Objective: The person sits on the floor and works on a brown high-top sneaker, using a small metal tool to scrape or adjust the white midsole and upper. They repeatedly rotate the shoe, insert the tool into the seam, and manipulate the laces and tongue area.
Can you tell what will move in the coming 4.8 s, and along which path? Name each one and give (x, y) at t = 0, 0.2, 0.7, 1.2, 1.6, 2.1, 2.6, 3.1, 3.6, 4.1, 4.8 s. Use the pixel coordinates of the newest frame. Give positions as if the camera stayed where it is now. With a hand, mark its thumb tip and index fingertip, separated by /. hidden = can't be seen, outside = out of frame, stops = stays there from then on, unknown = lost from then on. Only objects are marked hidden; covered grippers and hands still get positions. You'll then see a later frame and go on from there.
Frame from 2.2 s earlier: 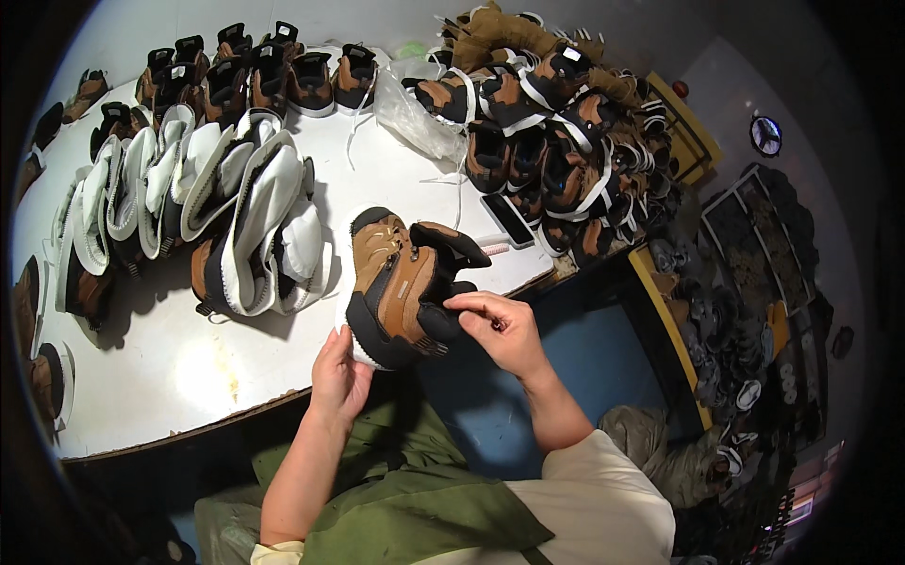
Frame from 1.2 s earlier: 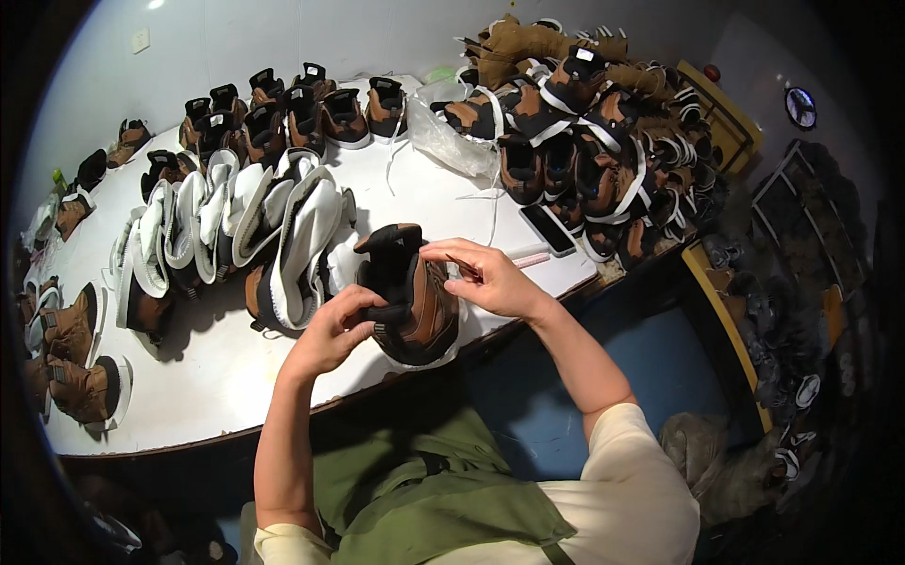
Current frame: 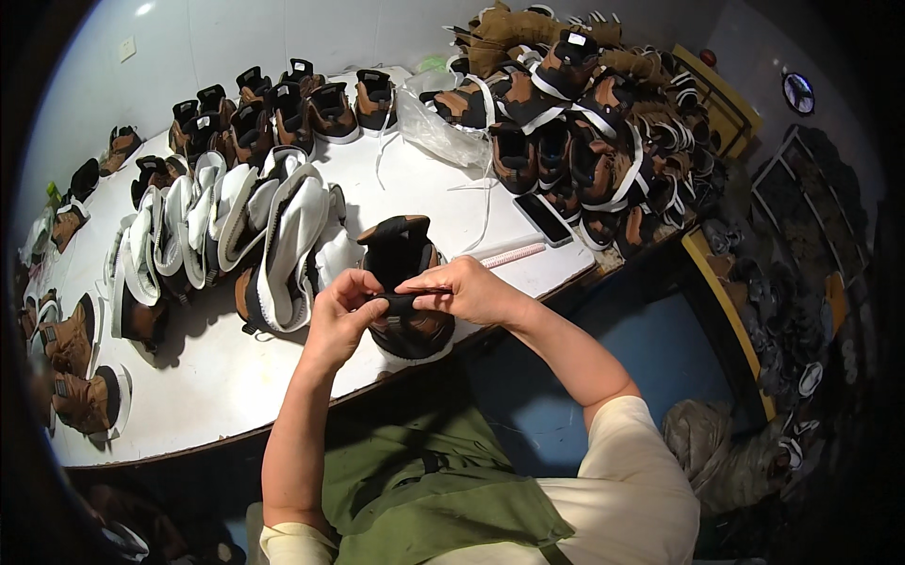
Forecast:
brown high-top sneaker: (404, 290) (407, 286) (410, 282) (420, 261) (433, 262) (428, 255) (406, 270) (408, 263) (390, 263) (407, 237) (418, 228)
small metal thread snips: (428, 292) (418, 293) (436, 279) (507, 238) (527, 237) (520, 234) (472, 267) (477, 318) (413, 263) (448, 200) (462, 183)
left hand: (385, 302)/(379, 288) (386, 300)/(382, 283) (379, 291)/(379, 253) (394, 336)/(397, 331) (441, 342)/(442, 326) (426, 335)/(412, 315) (397, 340)/(391, 337) (386, 342)/(387, 343) (390, 344)/(393, 344) (434, 391)/(433, 401) (421, 361)/(425, 378)
right hand: (415, 307)/(399, 289) (406, 303)/(398, 284) (416, 288)/(413, 279) (464, 250)/(461, 240) (488, 252)/(486, 240) (480, 235)/(475, 229) (433, 273)/(434, 259) (452, 326)/(457, 275) (390, 270)/(394, 218) (421, 208)/(423, 206) (442, 195)/(441, 195)

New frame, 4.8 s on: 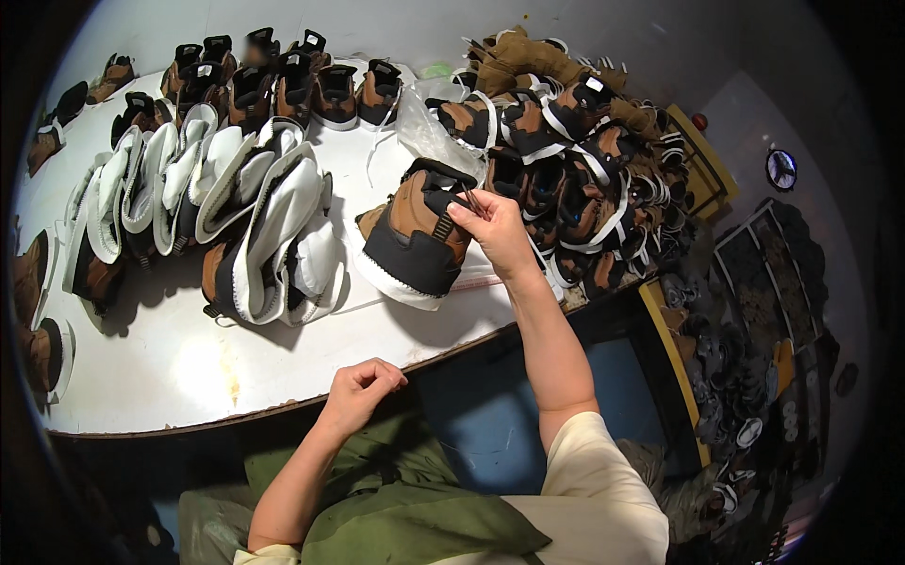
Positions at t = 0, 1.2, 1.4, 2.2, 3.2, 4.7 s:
brown high-top sneaker: (416, 237) (449, 312) (451, 318) (444, 321) (433, 322) (429, 334)
small metal thread snips: (471, 202) (587, 321) (591, 326) (585, 332) (580, 337) (564, 332)
left hand: (395, 374)/(396, 391) (445, 374)/(445, 352) (456, 385)/(452, 360) (453, 396)/(457, 375) (451, 403)/(452, 379) (461, 411)/(459, 378)
right hand: (448, 209)/(446, 209) (567, 322)/(548, 307) (571, 329)/(552, 313) (568, 341)/(549, 326) (565, 348)/(542, 333) (555, 341)/(532, 332)

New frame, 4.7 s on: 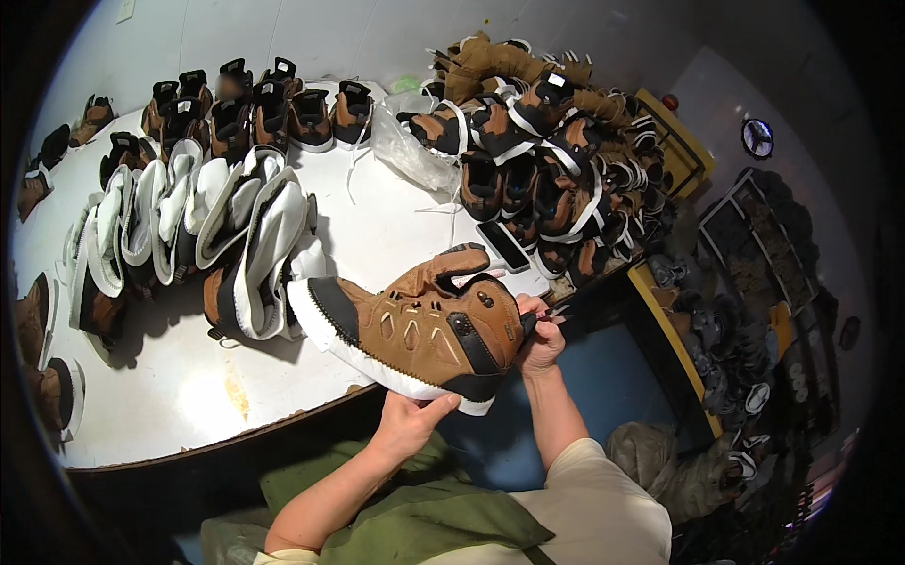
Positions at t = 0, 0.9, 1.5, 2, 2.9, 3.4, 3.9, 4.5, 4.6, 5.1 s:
brown high-top sneaker: (421, 332) (424, 331) (423, 327) (454, 301) (388, 254) (385, 272) (391, 295) (395, 326) stops
small metal thread snips: (549, 316) (549, 319) (549, 319) (521, 265) (357, 161) (332, 171) (338, 188) hidden hidden hidden
left hand: (460, 400)/(454, 370) (454, 394)/(450, 384) (437, 393)/(433, 378) (388, 324)/(402, 316) (352, 299)/(360, 285) (333, 304)/(347, 294) (323, 314)/(342, 285) (300, 330)/(323, 303) stops
right hand: (541, 326)/(519, 320) (538, 330)/(519, 323) (533, 331)/(512, 322) (499, 268)/(491, 266) (355, 186)/(382, 179) (338, 195)/(359, 180) (341, 214)/(360, 201) (335, 237)/(358, 239) stops

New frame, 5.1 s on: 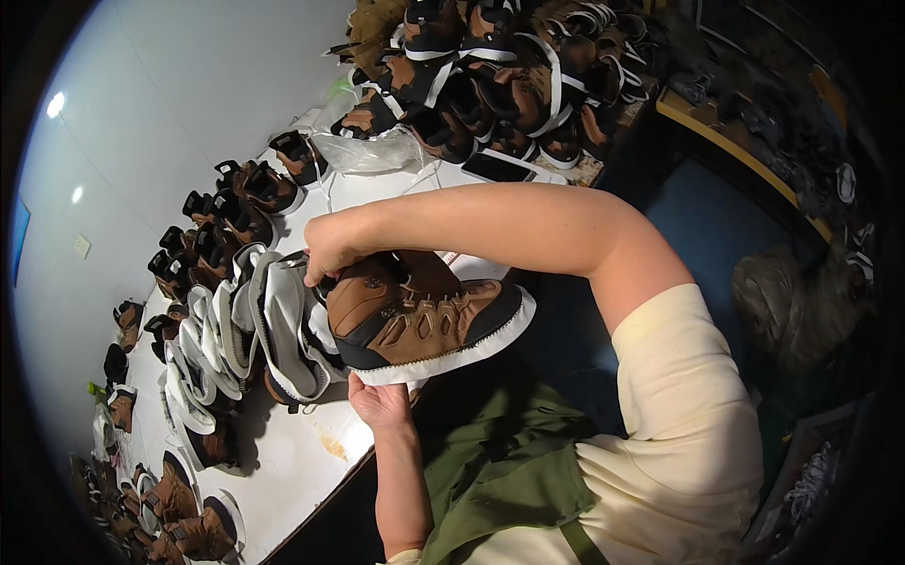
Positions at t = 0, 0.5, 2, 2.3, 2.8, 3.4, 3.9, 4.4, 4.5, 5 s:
brown high-top sneaker: (420, 319) (437, 326) (466, 339) (464, 341) (460, 337) stops
small metal thread snips: hidden (325, 277) (356, 287) (354, 289) (340, 293) (340, 296) (333, 299) (330, 302) (331, 301) (339, 299)
left hand: (350, 367)/(357, 337) (363, 367)/(372, 340) (435, 377)/(426, 376) (431, 379)/(425, 376) (404, 378)/(413, 363) (403, 379)/(411, 365) (424, 380)/(414, 369) (429, 383)/(413, 377) stops
right hand: (307, 291)/(331, 279) (352, 312)/(354, 283) (379, 324)/(384, 307) (379, 326)/(383, 309) (369, 330)/(372, 306) (372, 329)/(373, 307) (362, 332)/(359, 309) (360, 333)/(359, 310) (361, 333)/(360, 309) (367, 333)/(367, 311)

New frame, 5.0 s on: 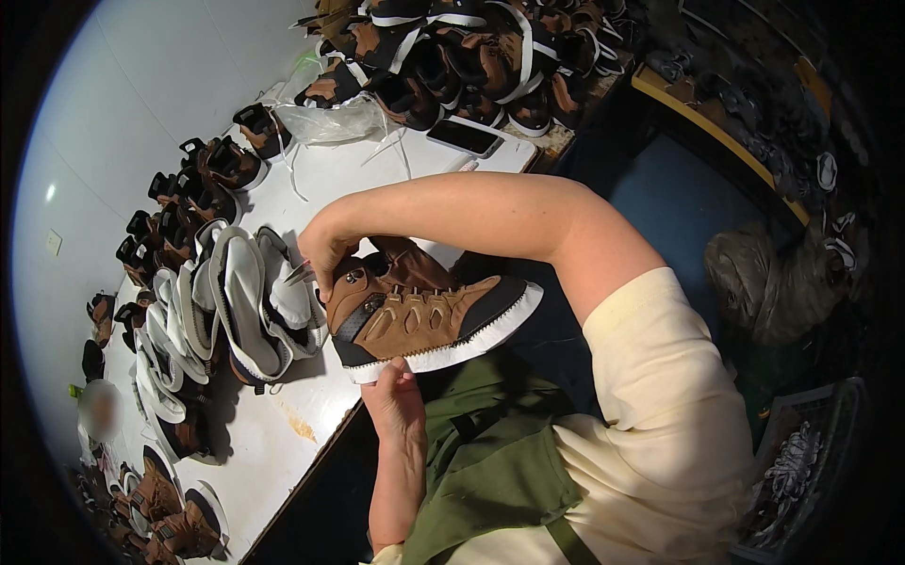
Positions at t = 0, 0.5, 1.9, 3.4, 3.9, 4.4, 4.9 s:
brown high-top sneaker: (420, 311) (420, 313) (408, 312) (326, 200) stops
small metal thread snips: (300, 271) (300, 271) hidden (410, 164) (445, 167) hidden hidden
left hand: (393, 356)/(379, 354) (385, 361)/(385, 373) (397, 361)/(387, 355) (391, 366)/(392, 361) (311, 395)/(307, 387) (233, 385)/(244, 378) (243, 362)/(244, 360)
right hand: (329, 306)/(329, 283) (328, 305)/(328, 284) (322, 319)/(313, 290) (413, 176)/(391, 164) (449, 172)/(438, 167) (357, 259)/(350, 254) (296, 314)/(295, 290)

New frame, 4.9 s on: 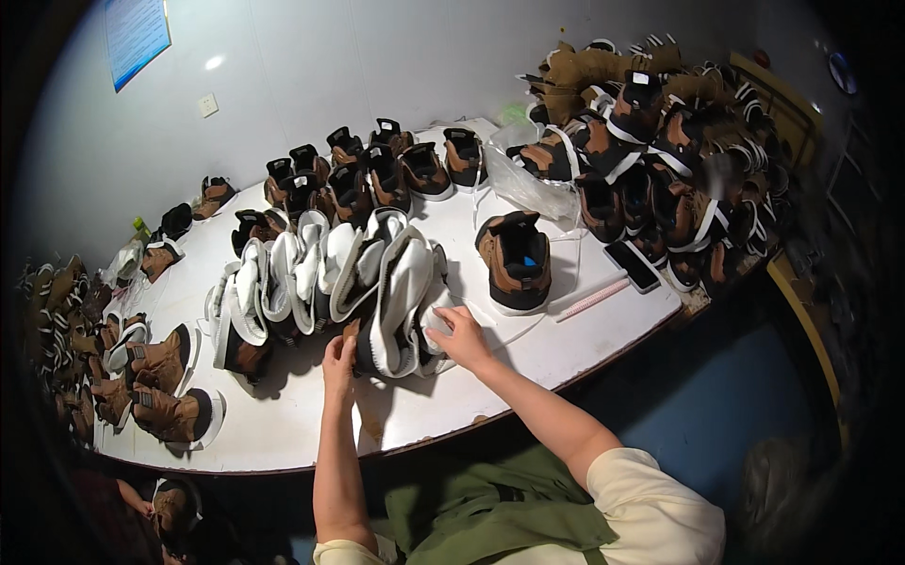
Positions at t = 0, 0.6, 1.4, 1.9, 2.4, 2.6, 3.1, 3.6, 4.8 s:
small metal thread snips: hidden (455, 300) (540, 365) (538, 361) (534, 356) (527, 375) (586, 359) (610, 391) (556, 423)
brown high-top sneaker: (436, 311) (435, 318) (471, 341) (456, 386) (471, 407) (481, 416) (511, 392) (527, 380) (489, 395)
left hand: (349, 338)/(346, 336) (326, 330)/(329, 341) (352, 364)/(354, 354) (411, 376)/(411, 361) (434, 389)/(434, 376) (455, 394)/(452, 379) (386, 371)/(392, 363) (487, 411)/(488, 399) (464, 401)/(464, 395)
right hand: (427, 332)/(436, 312) (427, 315)/(436, 316) (508, 381)/(504, 357) (538, 392)/(532, 391) (509, 355)/(506, 334) (501, 387)/(506, 355) (556, 380)/(563, 373) (574, 398)/(584, 389) (522, 423)/(542, 404)

